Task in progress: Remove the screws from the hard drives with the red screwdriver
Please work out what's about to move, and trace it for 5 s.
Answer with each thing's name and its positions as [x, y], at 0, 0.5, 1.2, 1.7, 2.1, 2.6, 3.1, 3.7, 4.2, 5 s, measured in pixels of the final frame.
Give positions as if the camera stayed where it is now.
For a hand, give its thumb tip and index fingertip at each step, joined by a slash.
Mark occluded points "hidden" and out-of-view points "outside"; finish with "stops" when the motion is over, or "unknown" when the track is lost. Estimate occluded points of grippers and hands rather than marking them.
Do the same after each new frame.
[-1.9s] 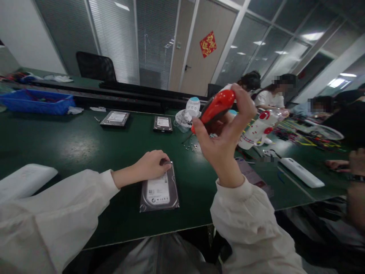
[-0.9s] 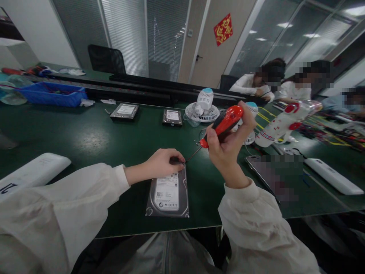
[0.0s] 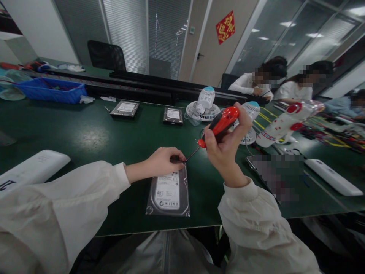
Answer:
red and black screwdriver: [214, 131] [215, 130] [215, 131] [211, 129] [213, 127] [209, 126] [213, 129] [217, 132] [219, 133] hidden
right hand: [205, 134]/[235, 107] [205, 134]/[234, 107] [206, 135]/[234, 107] [200, 132]/[227, 104] [204, 129]/[223, 99] [206, 118]/[212, 98] [212, 120]/[218, 101] [225, 119]/[221, 102] [222, 120]/[222, 104] unknown

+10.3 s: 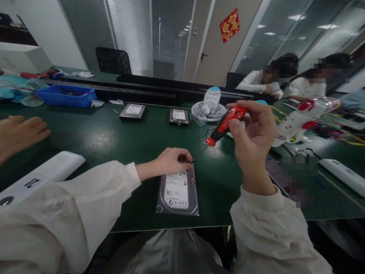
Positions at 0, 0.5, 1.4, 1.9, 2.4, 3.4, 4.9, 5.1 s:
right hand: [229, 122]/[238, 103] [223, 123]/[239, 106] [221, 124]/[236, 99] [221, 123]/[239, 95] [220, 124]/[245, 93] [229, 123]/[237, 100] [228, 122]/[239, 104] [228, 120]/[240, 104]

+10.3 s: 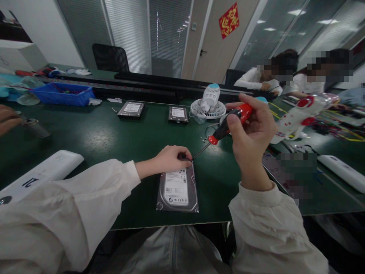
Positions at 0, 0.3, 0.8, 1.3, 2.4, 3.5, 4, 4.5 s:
red and black screwdriver: [225, 128] [227, 130] [223, 126] [223, 126] [225, 129] [226, 128] [227, 128] [245, 128]
right hand: [231, 117]/[240, 95] [238, 118]/[247, 105] [231, 117]/[241, 98] [230, 118]/[238, 98] [226, 116]/[236, 103] [224, 117]/[239, 104] [223, 117]/[238, 100] [231, 132]/[257, 123]

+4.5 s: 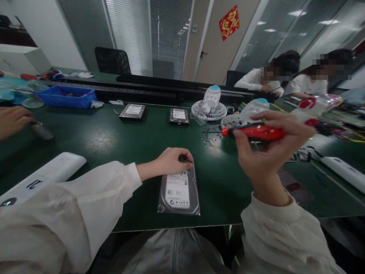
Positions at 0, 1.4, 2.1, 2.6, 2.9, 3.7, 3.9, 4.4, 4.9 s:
red and black screwdriver: [246, 132] [221, 181] stops
large hard drive with white label: [179, 189] [179, 189] [179, 189] [179, 189] [179, 189] [180, 185] [171, 170] [154, 130] [157, 118]
left hand: [192, 165]/[192, 163] [167, 130]/[173, 133] [177, 142]/[178, 145] [177, 151]/[177, 153] [179, 153]/[173, 157] [187, 219]/[193, 178] [176, 195]/[182, 164] [163, 143]/[165, 134] [165, 127]/[165, 122]
right hand: [232, 134]/[258, 125] [193, 161]/[193, 163] [193, 161]/[195, 163] [200, 154]/[201, 157] [218, 140]/[217, 142] [230, 138]/[227, 141] stops

